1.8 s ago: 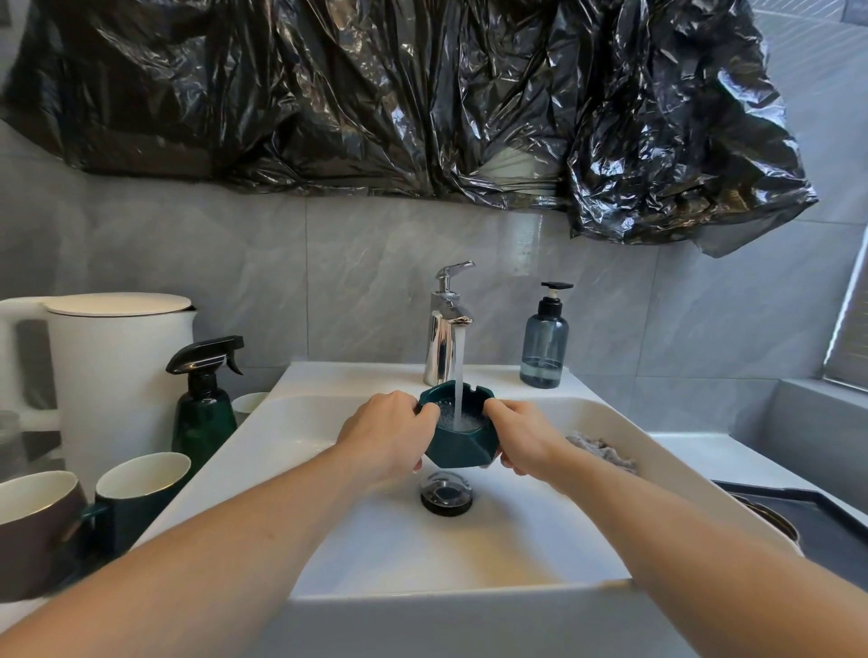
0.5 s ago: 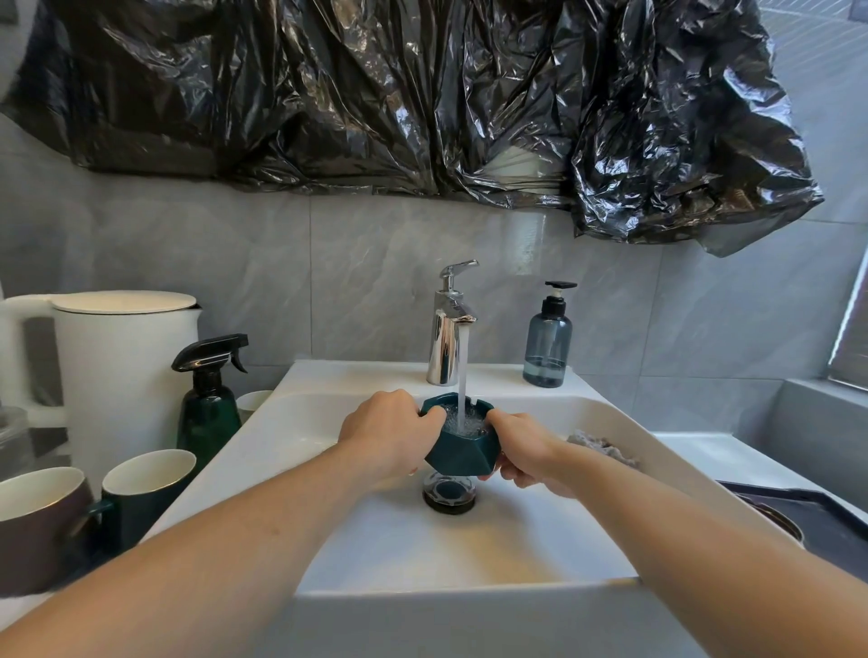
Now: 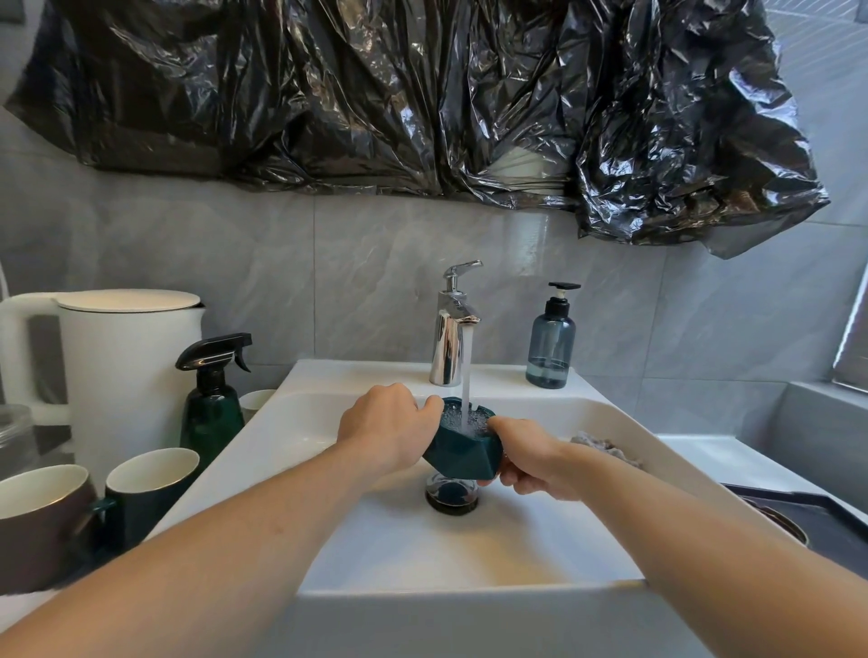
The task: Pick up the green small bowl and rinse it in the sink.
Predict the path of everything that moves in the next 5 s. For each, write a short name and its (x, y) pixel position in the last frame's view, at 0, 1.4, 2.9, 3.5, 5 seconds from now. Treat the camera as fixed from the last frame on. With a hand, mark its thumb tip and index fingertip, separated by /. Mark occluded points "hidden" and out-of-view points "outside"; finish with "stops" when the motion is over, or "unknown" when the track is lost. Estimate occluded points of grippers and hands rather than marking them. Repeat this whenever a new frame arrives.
small dark green faceted bowl: (462, 440) (461, 438) (444, 414) stops
left hand: (426, 394)/(408, 436) (417, 435)/(440, 425) (405, 399)/(421, 388) (398, 416)/(417, 395) (408, 411)/(417, 398)
right hand: (493, 426)/(475, 456) (482, 419)/(474, 433) (457, 436)/(459, 418) (453, 440)/(457, 409) (463, 426)/(466, 404)

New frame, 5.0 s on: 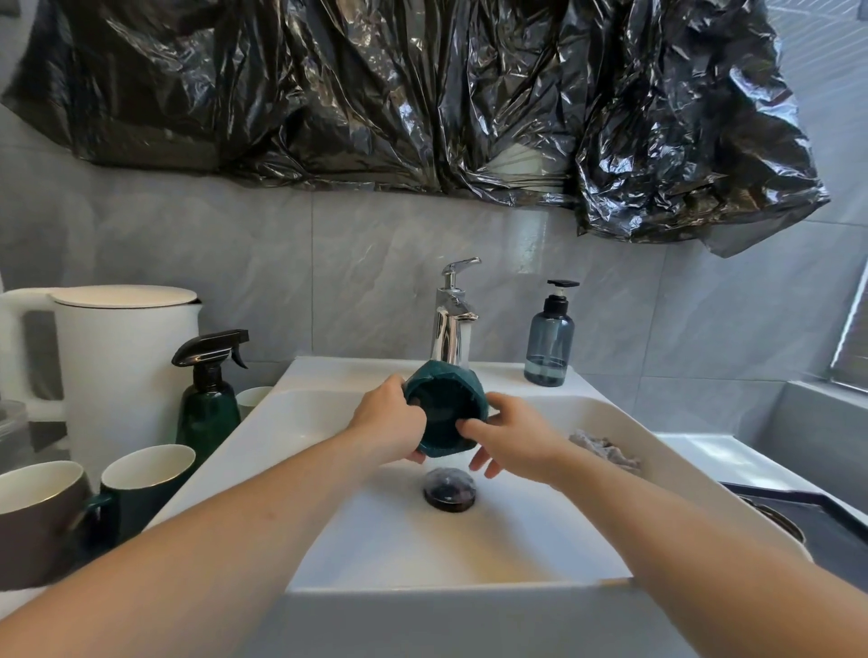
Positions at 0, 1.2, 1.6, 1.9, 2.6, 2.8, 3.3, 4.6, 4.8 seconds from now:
small dark green faceted bowl: (446, 408) (453, 418) (454, 418) (453, 418) (456, 428) (447, 415) (458, 418) (464, 440) (462, 437)
left hand: (405, 409)/(414, 396) (427, 405)/(427, 391) (427, 416)/(431, 393) (429, 399)/(434, 403) (428, 428)/(433, 407) (417, 406)/(422, 399) (444, 405)/(439, 416) (428, 407)/(432, 421) (428, 404)/(434, 418)
right hand: (461, 424)/(464, 401) (471, 398)/(477, 397) (479, 409)/(477, 403) (475, 395)/(476, 400) (479, 411)/(474, 404) (467, 404)/(468, 388) (482, 392)/(475, 417) (454, 280)/(468, 249) (461, 288)/(465, 269)

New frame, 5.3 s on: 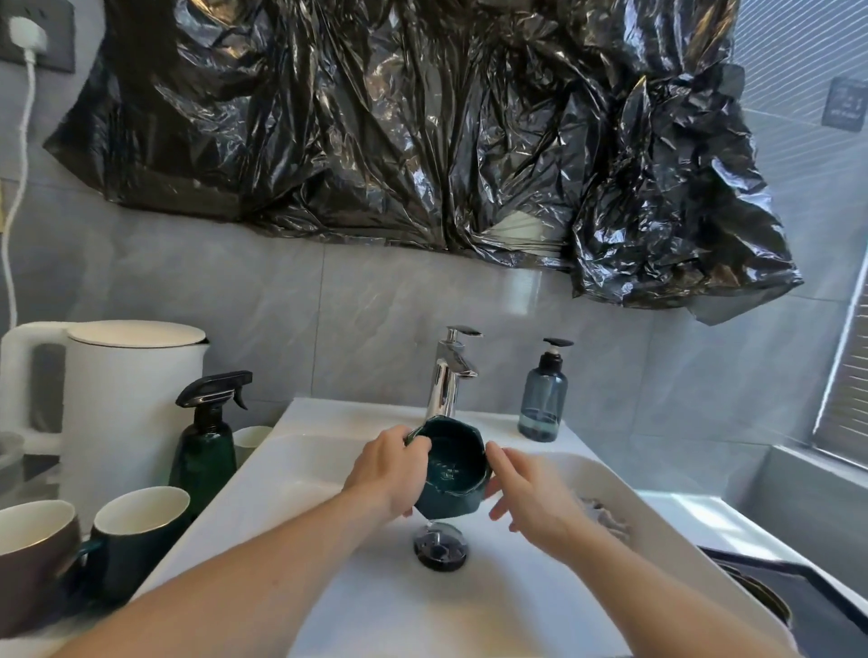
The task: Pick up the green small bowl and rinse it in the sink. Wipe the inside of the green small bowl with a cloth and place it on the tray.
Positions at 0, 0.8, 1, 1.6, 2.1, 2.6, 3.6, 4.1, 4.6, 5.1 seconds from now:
small dark green faceted bowl: (449, 467) (462, 453) (464, 454) (468, 469) (475, 479) (445, 461) (423, 456) (429, 457) (438, 469) (428, 457)
grey cloth: (606, 520) (606, 520) (606, 520) (606, 520) (606, 520) (586, 559) (456, 461) (447, 499) (461, 495) (454, 505)
left hand: (425, 437)/(426, 459) (438, 445)/(436, 436) (427, 453)/(435, 434) (431, 458)/(444, 432) (481, 488)/(461, 458) (456, 446)/(418, 435) (427, 409)/(409, 449) (423, 412)/(410, 456) (441, 420)/(427, 463) (422, 411)/(409, 443)
right hand: (491, 443)/(476, 464) (486, 472)/(486, 434) (479, 478)/(487, 439) (473, 503)/(489, 463) (490, 505)/(490, 465) (553, 520)/(554, 482) (452, 449)/(454, 430) (440, 472)/(409, 478) (456, 473)/(436, 467) (453, 473)/(421, 469)

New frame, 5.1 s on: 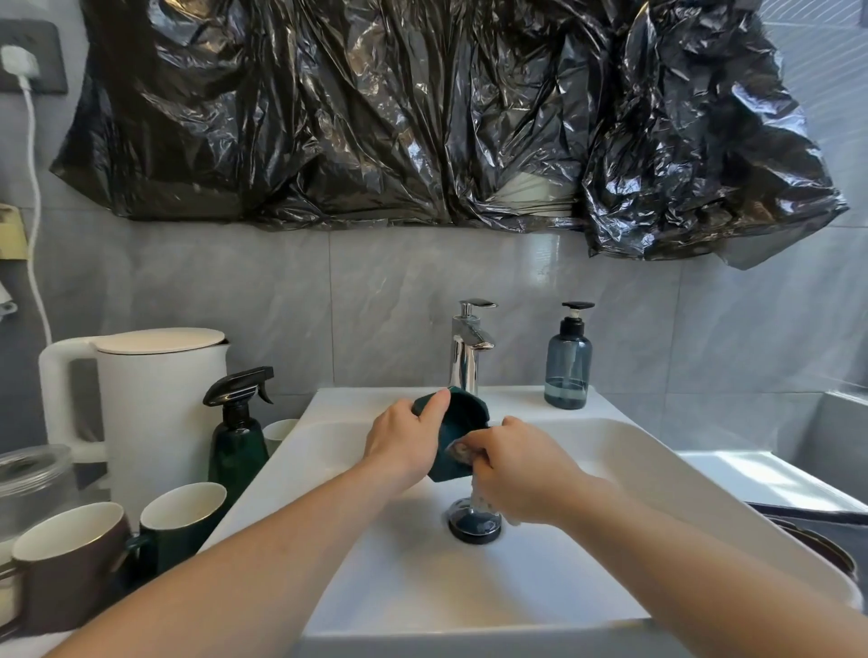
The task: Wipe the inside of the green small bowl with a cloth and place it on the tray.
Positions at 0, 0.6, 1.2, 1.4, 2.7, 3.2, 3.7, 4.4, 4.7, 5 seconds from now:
small dark green faceted bowl: (452, 433) (459, 421) (477, 425) (467, 414) (451, 424) (462, 431) (444, 409) (457, 426) (443, 412) (449, 409)
grey cloth: (475, 475) (491, 440) (511, 419) (498, 398) (480, 435) (478, 397) (480, 439) (487, 424) (480, 434) (477, 412)
left hand: (441, 387)/(432, 421) (463, 394)/(432, 411) (483, 400)/(456, 407) (460, 379)/(444, 404) (415, 412)/(436, 392) (429, 415)/(450, 401) (406, 393)/(417, 393) (431, 402)/(451, 396) (409, 393)/(429, 391) (419, 390)/(436, 388)
right hand: (478, 446)/(445, 445) (512, 421)/(477, 417) (518, 379)/(496, 372) (499, 384)/(483, 354) (478, 390)/(471, 400) (475, 401)/(467, 354) (473, 393)/(474, 401) (475, 394)/(464, 369) (480, 387)/(469, 403) (473, 392)/(468, 346)

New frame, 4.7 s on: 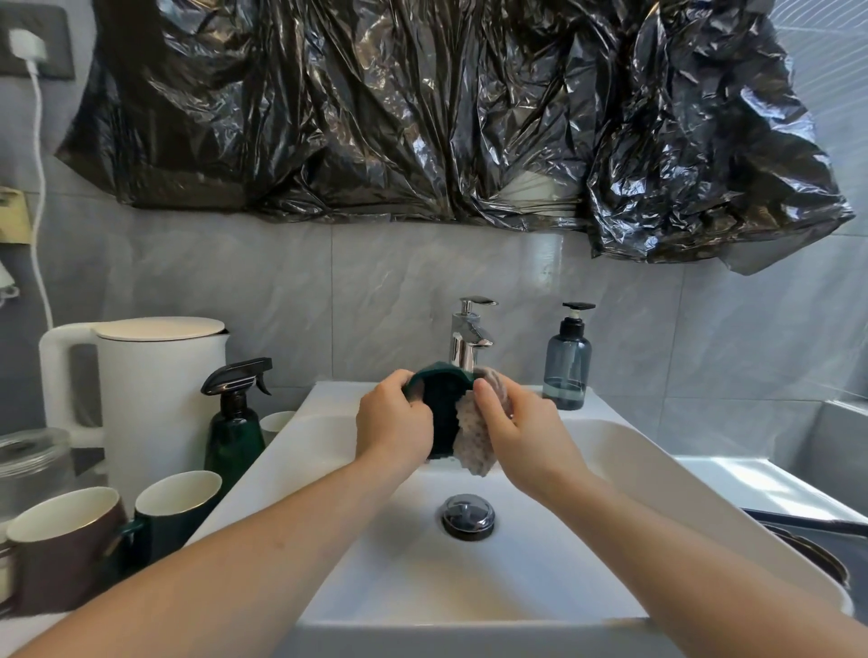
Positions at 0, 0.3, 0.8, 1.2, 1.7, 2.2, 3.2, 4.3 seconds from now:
small dark green faceted bowl: (439, 408) (446, 406) (442, 401) (449, 421) (452, 411) (452, 413) (467, 432) (420, 394)
grey cloth: (475, 430) (474, 407) (479, 429) (478, 416) (480, 409) (479, 399) (491, 394) (453, 401)
left hand: (406, 388)/(426, 387) (416, 385)/(433, 384) (418, 392)/(430, 383) (428, 391)/(440, 400) (427, 381)/(440, 393) (427, 381)/(443, 392) (470, 395)/(467, 401) (401, 408)/(416, 406)
right hand: (477, 384)/(465, 400) (470, 389)/(467, 343) (472, 389)/(471, 361) (472, 386)/(461, 357) (476, 384)/(471, 341) (472, 385)/(465, 340) (484, 390)/(468, 366) (445, 426)/(458, 350)

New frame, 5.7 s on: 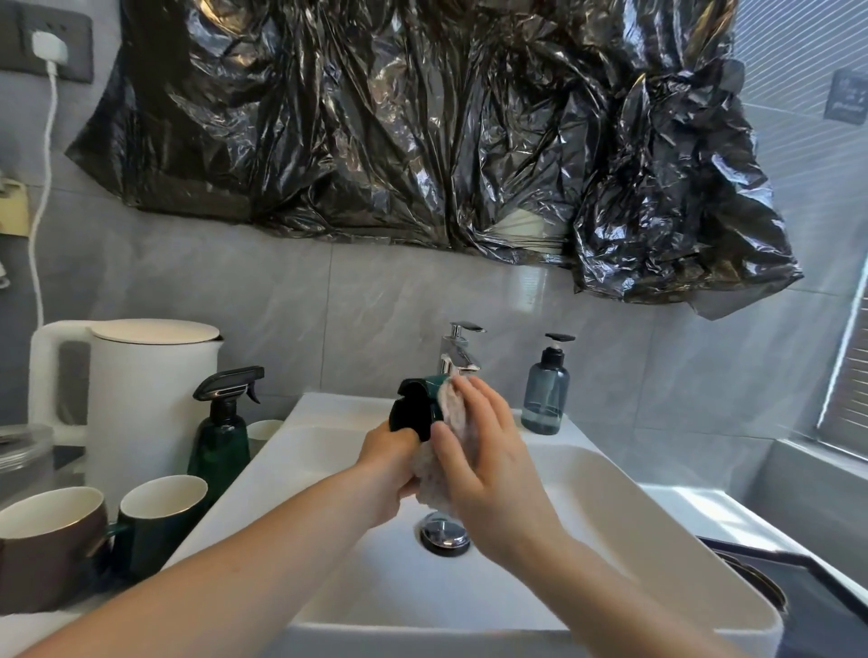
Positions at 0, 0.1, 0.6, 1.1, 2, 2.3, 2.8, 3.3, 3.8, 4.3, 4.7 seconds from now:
small dark green faceted bowl: (422, 419) (424, 421) (438, 438) (423, 421) (447, 470) (421, 425) (427, 417) (437, 414) (429, 431) (430, 417) (433, 411)
grey cloth: (443, 445) (437, 460) (471, 466) (463, 438) (470, 425) (450, 464) (469, 403) (479, 398) (467, 439) (432, 488) (439, 487)
left hand: (422, 436)/(437, 430) (418, 445)/(436, 444) (425, 421)/(436, 425) (395, 409)/(403, 402) (448, 431)/(450, 437) (397, 411)/(409, 410) (402, 417)/(412, 401) (438, 433)/(442, 434) (406, 413)/(417, 419) (395, 412)/(405, 411) (397, 419)/(408, 415)
right hand: (442, 422)/(454, 373) (432, 439)/(452, 376) (472, 427)/(467, 381) (455, 428)/(464, 378) (466, 424)/(464, 390) (449, 431)/(467, 379) (451, 408)/(480, 364) (459, 404)/(480, 364) (454, 443)/(470, 386) (453, 439)/(456, 393) (457, 443)/(461, 396)

